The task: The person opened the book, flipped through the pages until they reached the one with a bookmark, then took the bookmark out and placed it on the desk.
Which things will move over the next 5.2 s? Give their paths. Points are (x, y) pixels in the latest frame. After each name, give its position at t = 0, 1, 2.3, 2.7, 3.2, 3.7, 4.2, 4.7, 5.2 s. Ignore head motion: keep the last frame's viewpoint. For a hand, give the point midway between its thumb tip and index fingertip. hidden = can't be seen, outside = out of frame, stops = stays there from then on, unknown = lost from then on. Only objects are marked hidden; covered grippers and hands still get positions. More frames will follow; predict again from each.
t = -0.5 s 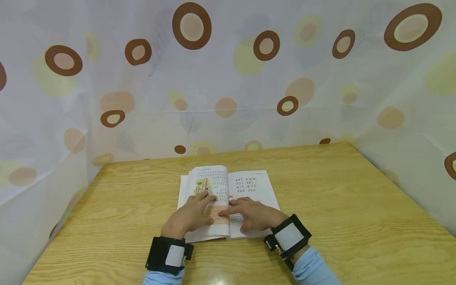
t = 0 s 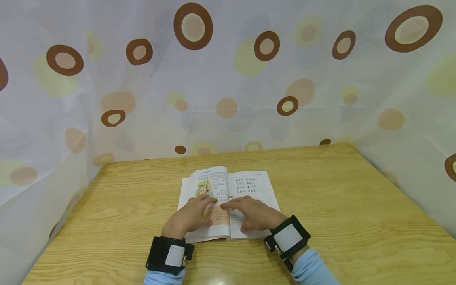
right hand: (238, 215) (272, 202) (271, 188) (250, 185) (237, 212) (236, 211) (236, 211) (240, 210) (269, 202)

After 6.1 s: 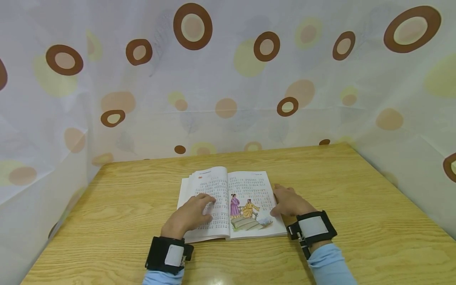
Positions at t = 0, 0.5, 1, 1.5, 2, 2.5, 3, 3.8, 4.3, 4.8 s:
right hand: (274, 202) (274, 197) (273, 191) (235, 207) (230, 216) (230, 216) (237, 210) (270, 203) (272, 201) (275, 194)

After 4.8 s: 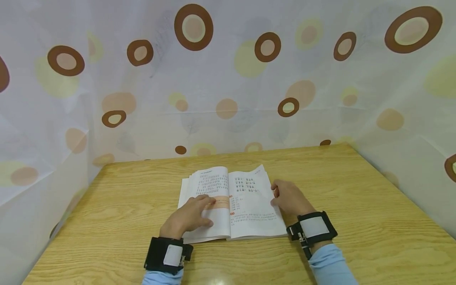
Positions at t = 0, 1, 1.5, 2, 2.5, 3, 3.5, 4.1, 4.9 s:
right hand: (275, 194) (251, 189) (232, 218) (232, 216) (234, 214) (264, 206) (273, 205) (274, 202) (277, 193)

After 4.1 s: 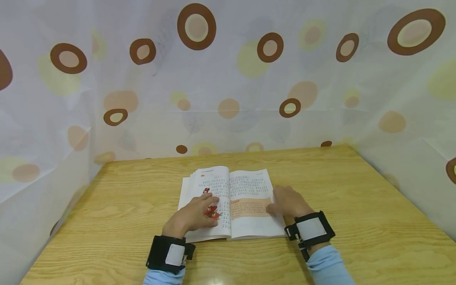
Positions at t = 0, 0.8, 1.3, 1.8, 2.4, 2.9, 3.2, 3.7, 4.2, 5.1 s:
right hand: (274, 202) (278, 194) (245, 197) (236, 214) (235, 214) (245, 211) (265, 204) (270, 202) (275, 200) (276, 194)

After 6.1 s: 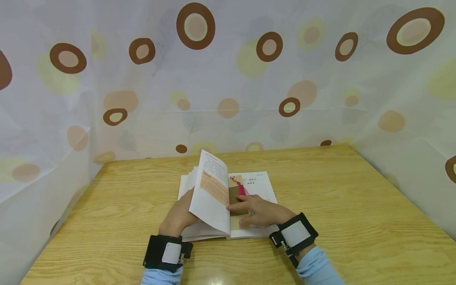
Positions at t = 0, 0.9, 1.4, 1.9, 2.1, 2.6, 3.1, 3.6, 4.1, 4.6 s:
brown bookmark with pink tassel: (237, 198) (237, 198) (237, 198) (237, 198) (237, 198) (238, 200) (295, 197) (300, 198) (297, 189) (297, 189)
right hand: (238, 212) (242, 206) (265, 204) (265, 204) (262, 203) (252, 205) (306, 202) (311, 197) (269, 201) (269, 202)

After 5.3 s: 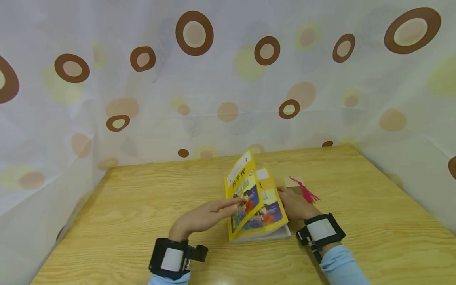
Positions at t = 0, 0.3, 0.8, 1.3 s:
left hand: (244, 199) (246, 221) stops
right hand: (273, 199) (276, 184) (269, 202) (270, 202)

